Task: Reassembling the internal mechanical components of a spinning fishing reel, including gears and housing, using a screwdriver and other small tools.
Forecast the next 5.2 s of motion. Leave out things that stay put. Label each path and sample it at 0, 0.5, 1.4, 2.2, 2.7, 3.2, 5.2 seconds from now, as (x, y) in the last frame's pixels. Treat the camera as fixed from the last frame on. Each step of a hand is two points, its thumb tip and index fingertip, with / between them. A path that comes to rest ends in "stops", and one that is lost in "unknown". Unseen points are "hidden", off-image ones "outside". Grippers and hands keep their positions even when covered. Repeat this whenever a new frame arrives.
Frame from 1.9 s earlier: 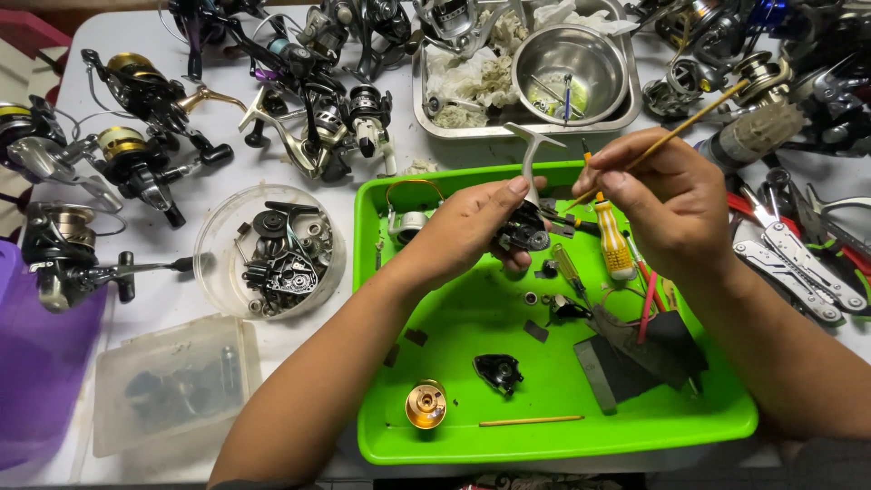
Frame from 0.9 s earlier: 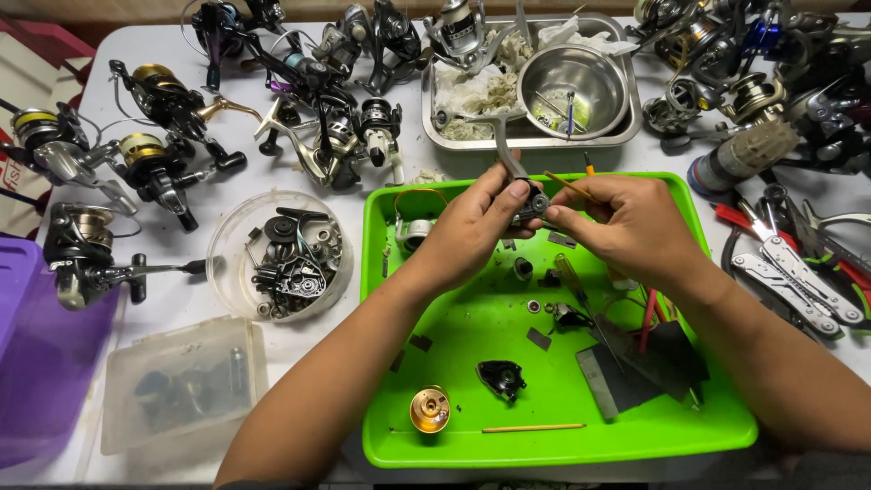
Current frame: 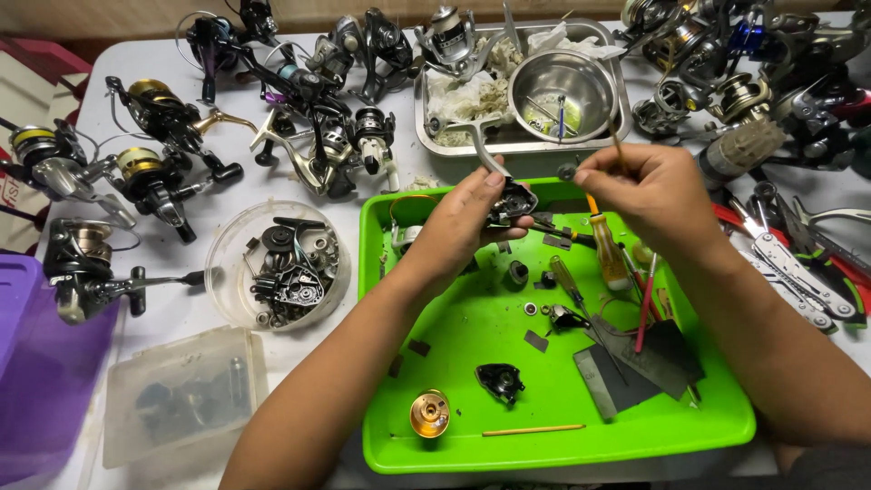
open spinning reel body with silver foot: (510, 201) (503, 196) (501, 196) (507, 205) (499, 202) (445, 307) (467, 317)
thin wooden stick: (619, 152) (585, 59) (591, 21) (563, 206) (532, 347) stops
small dark gear: (568, 171) (567, 89) hidden hidden hidden hidden hidden
left hand: (499, 175)/(507, 162) (494, 171)/(512, 182) (484, 169)/(503, 156) (487, 172)/(515, 164) (491, 211)/(501, 145) (455, 329)/(444, 276) (534, 246)/(548, 194)
right hand: (578, 178)/(576, 172) (584, 85)/(592, 97) (588, 47)/(590, 56) (586, 277)/(561, 233) (611, 291)/(580, 249) (708, 227)/(684, 165) outside

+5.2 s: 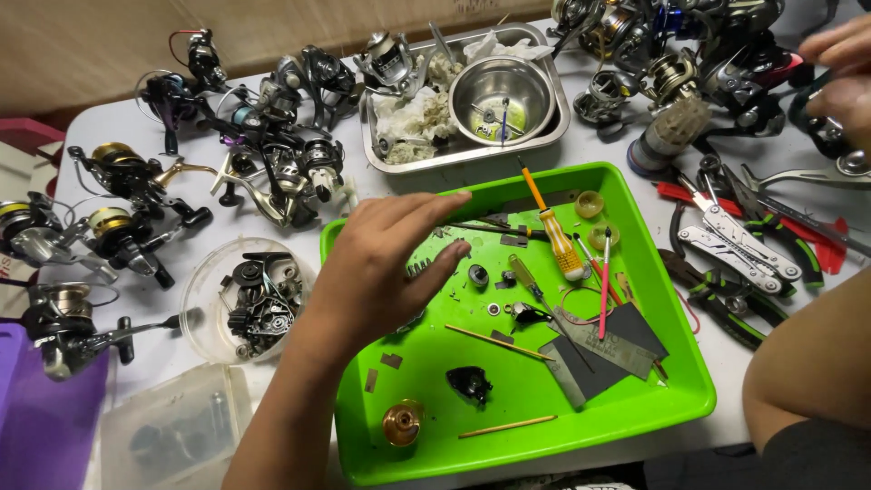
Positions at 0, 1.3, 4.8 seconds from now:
left hand: (466, 248)/(469, 197) (480, 254)/(489, 218) outside
right hand: (806, 103)/(805, 71) outside/(847, 394) unknown

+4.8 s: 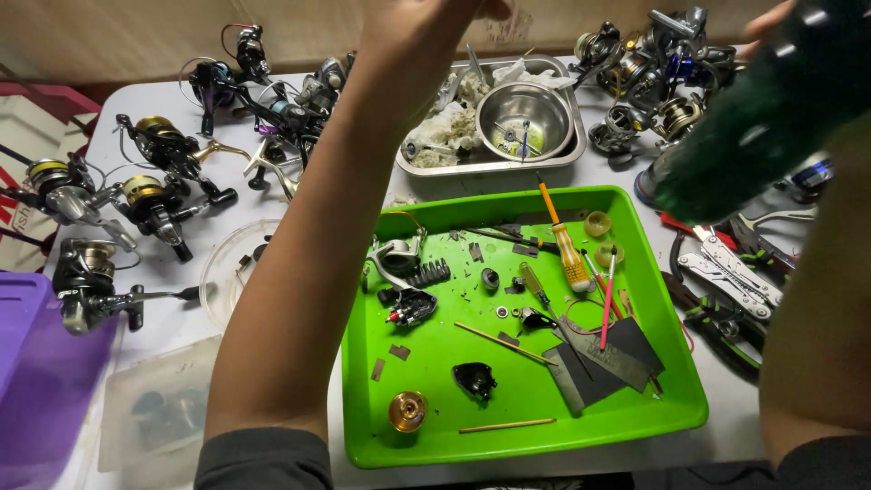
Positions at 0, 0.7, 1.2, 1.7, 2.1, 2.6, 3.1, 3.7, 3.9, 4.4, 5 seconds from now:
clear plastic bottle of green liquid: hidden (553, 146) (564, 110) (589, 99) (589, 105) (590, 115) (619, 146) (609, 168) (606, 177) (602, 187) (601, 188)
blue bottle cap: hidden hidden hidden hidden hidden hidden (451, 72) (474, 210) (475, 213) (459, 208) (455, 204)
left hand: (445, 11)/outside (391, 69)/(393, 66) (363, 116)/(365, 114) (375, 127)/(375, 130) (386, 132)/(385, 138) outside/(445, 24) (446, 57)/(455, 40) (478, 220)/(481, 187) (482, 223)/(485, 194) (467, 216)/(471, 193) (462, 212)/(467, 193)

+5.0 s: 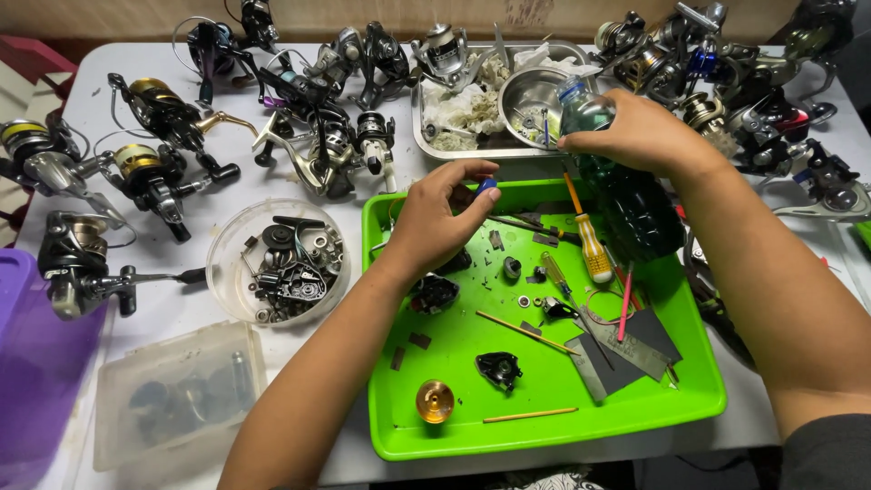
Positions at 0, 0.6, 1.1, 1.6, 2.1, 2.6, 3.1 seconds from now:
clear plastic bottle of green liquid: (621, 177) (623, 179) (623, 180) (620, 175) (627, 123) (624, 145) (685, 161)
blue bottle cap: (487, 185) (485, 185) (486, 185) (485, 184) (475, 149) (641, 10) hidden
left hand: (495, 193)/(498, 174) (494, 192)/(497, 172) (494, 191)/(497, 172) (493, 191)/(496, 173) (484, 163)/(482, 134) outside/(589, 24) outside/(674, 21)
right hand: (560, 147)/(593, 108) (559, 150)/(585, 114) (559, 149)/(590, 105) (558, 142)/(577, 116) (586, 80)/(612, 36) (572, 120)/(618, 20) (670, 118)/(697, 28)

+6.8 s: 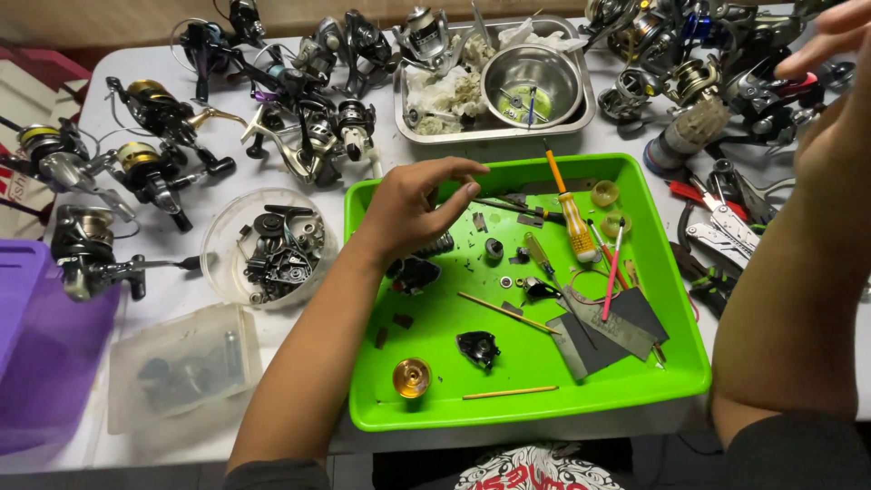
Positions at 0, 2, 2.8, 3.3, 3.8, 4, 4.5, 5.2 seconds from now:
left hand: (479, 192)/(488, 176) (446, 166)/(453, 143) (461, 188)/(468, 167) (455, 183)/(460, 162) (455, 186)/(460, 165) (454, 187)/(461, 167) (453, 184)/(457, 164) (445, 180)/(449, 162)

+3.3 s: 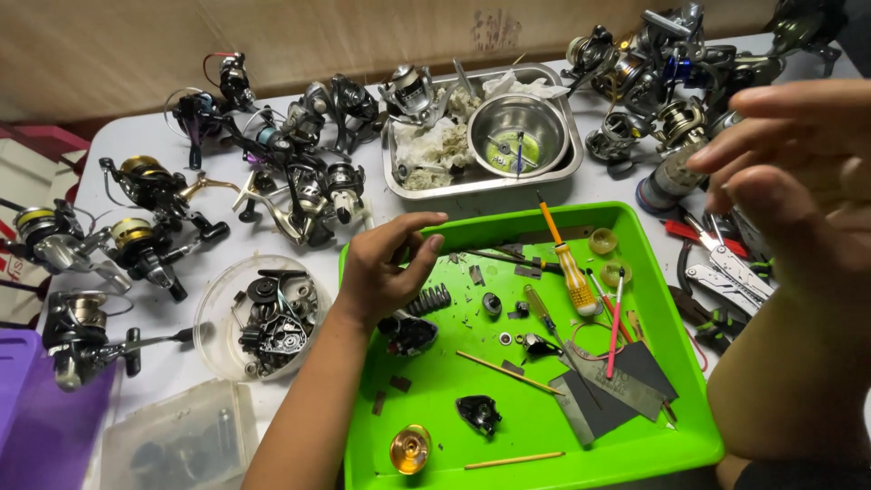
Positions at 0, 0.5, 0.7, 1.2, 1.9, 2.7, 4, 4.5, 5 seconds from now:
left hand: (441, 245)/(444, 224) (442, 247)/(445, 227) (441, 247)/(446, 228) (439, 245)/(442, 225) (431, 242)/(434, 224) (432, 240)/(435, 223) outside/(742, 489) unknown
right hand: (753, 177)/(757, 103) (753, 226)/(754, 152) (764, 220)/(772, 146) (783, 214)/(786, 139) (767, 217)/(774, 144) (783, 192)/(782, 118) unknown

